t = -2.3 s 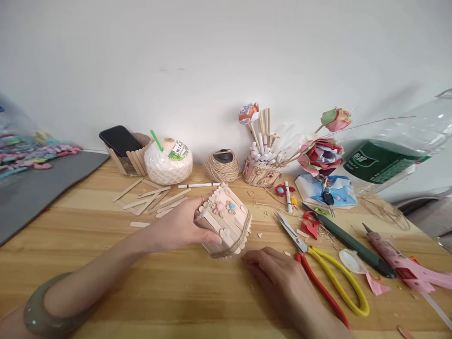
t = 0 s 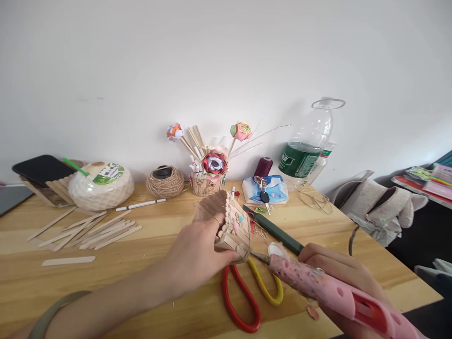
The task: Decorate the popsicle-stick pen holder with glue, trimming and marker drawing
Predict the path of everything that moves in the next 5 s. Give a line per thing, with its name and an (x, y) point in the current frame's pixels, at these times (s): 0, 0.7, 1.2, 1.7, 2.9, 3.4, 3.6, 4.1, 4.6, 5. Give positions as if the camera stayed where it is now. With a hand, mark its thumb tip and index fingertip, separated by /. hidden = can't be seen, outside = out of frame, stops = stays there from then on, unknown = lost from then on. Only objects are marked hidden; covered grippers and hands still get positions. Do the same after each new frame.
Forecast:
popsicle-stick pen holder: (226, 226) (231, 226) (229, 225) (229, 225) (229, 223) (235, 228) (228, 234) (184, 223) (156, 222) (147, 223)
pink hot glue gun: (332, 292) (320, 287) (316, 288) (317, 287) (319, 291) (312, 259) (310, 251) (307, 236) stops
left hand: (236, 252)/(232, 229) (243, 255)/(238, 229) (242, 253)/(237, 230) (244, 252)/(238, 229) (244, 250)/(239, 228) (244, 256)/(240, 230) (232, 259)/(231, 229) (184, 240)/(188, 212) (155, 239)/(163, 214) (143, 240)/(153, 217)
right hand: (313, 284)/(307, 296) (307, 286)/(315, 306) (294, 287)/(305, 294) (303, 285)/(315, 295) (306, 288)/(316, 294) unknown

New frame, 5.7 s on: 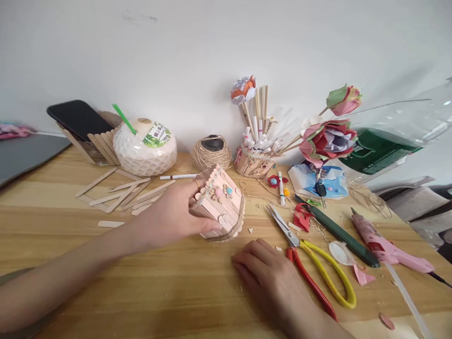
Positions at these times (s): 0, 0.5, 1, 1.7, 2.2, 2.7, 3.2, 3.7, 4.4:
popsicle-stick pen holder: (219, 203) (223, 212) (219, 247) stops
small wooden stick offcut: hidden hidden (225, 242) (229, 249) (233, 253) stops
left hand: (222, 223)/(222, 197) (226, 240)/(228, 206) (225, 283)/(247, 226) (228, 287)/(241, 231) (227, 288)/(247, 231) (231, 287)/(238, 234) (229, 289)/(251, 224) stops
right hand: (240, 259)/(235, 271) (252, 262)/(245, 273) (239, 244)/(222, 249) (240, 243)/(229, 255) (241, 255)/(235, 264) (241, 246)/(240, 262) (251, 260)/(230, 258) (249, 257)/(230, 253) (249, 257)/(229, 263)

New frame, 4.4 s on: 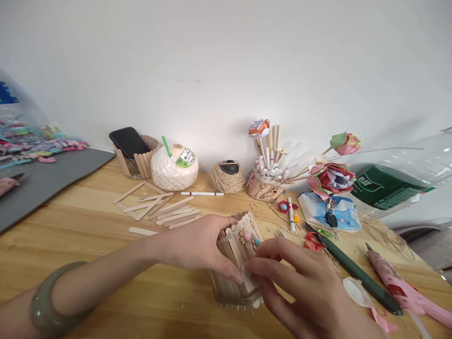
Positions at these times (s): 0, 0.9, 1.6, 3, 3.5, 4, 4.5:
popsicle-stick pen holder: (238, 260) (237, 260) (239, 258) (249, 258) stops
left hand: (248, 295)/(267, 245) (247, 292)/(264, 245) (245, 291)/(255, 249) (244, 245)/(248, 257) (244, 248)/(249, 257) (241, 248)/(252, 261) (240, 247)/(250, 259)
right hand: (264, 273)/(247, 276) (264, 268)/(248, 266) (263, 251)/(258, 260) (237, 286)/(266, 217) (237, 284)/(261, 220) stops

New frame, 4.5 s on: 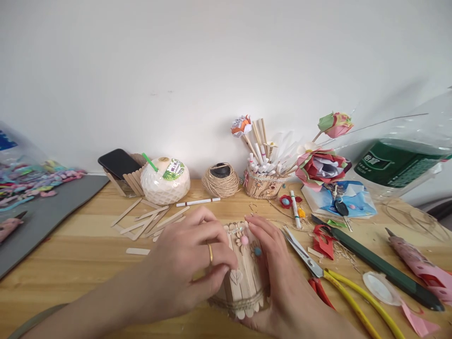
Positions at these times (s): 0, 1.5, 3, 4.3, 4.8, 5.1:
left hand: (225, 259)/(235, 271) (229, 262)/(235, 275) (216, 236)/(220, 244) (241, 271)/(240, 226) (240, 275)/(241, 225) (235, 273)/(242, 225)

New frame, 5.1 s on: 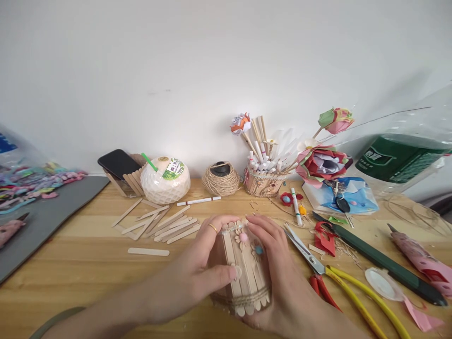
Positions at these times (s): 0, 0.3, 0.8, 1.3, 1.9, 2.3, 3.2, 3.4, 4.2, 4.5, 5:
popsicle-stick pen holder: (241, 266) (240, 269) (240, 268) (239, 267) (236, 273) (240, 279) (244, 292) (243, 293) (243, 287) stops
small wooden stick offcut: hidden (237, 275) (240, 274) (239, 272) (231, 281) (246, 287) (250, 306) (250, 306) (250, 301) stops
left hand: (236, 271)/(242, 224) (232, 273)/(242, 225) (240, 273)/(247, 225) (234, 286)/(243, 226) (231, 272)/(237, 237) (231, 273)/(252, 238) (235, 281)/(259, 247) (234, 281)/(259, 249) (233, 278)/(254, 239) (232, 277)/(255, 240) (233, 276)/(257, 243)
right hand: (236, 300)/(244, 227) (234, 304)/(244, 230) (236, 300)/(248, 228) (235, 299)/(249, 227) (232, 303)/(241, 236) (249, 297)/(250, 225) (256, 294)/(248, 230) (258, 298)/(245, 240) (259, 304)/(253, 242) (260, 301)/(253, 239) (261, 300)/(253, 247)

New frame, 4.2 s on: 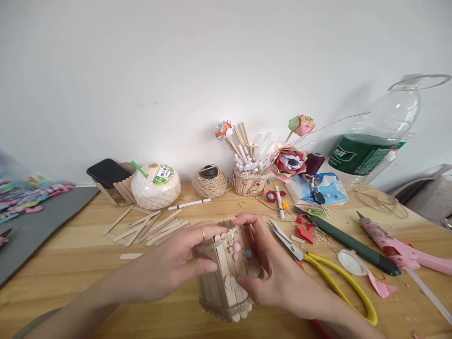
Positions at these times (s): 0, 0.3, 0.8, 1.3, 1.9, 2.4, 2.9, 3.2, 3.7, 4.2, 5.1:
popsicle-stick pen holder: (227, 271) (226, 271) (225, 271) (225, 271) (226, 272) (224, 272) (227, 263) (226, 263) stops
small wooden stick offcut: (232, 282) (231, 282) (231, 282) (229, 282) (231, 284) (229, 283) (231, 275) (230, 274) (230, 273) (227, 269) (227, 268)
left hand: (218, 264)/(237, 230) (217, 264)/(237, 231) (218, 263)/(239, 233) (216, 263)/(238, 230) (215, 264)/(240, 234) (215, 263)/(238, 232) (217, 257)/(237, 226) (219, 257)/(238, 225) (217, 257)/(233, 226) (216, 253)/(233, 222) (215, 252)/(232, 220)
right hand: (241, 284)/(235, 232) (241, 281)/(234, 229) (243, 282)/(234, 236) (241, 282)/(235, 234) (244, 281)/(233, 235) (241, 283)/(234, 241) (240, 264)/(229, 226) (241, 265)/(233, 224) (245, 277)/(236, 238) (237, 270)/(235, 234) (231, 256)/(231, 242)

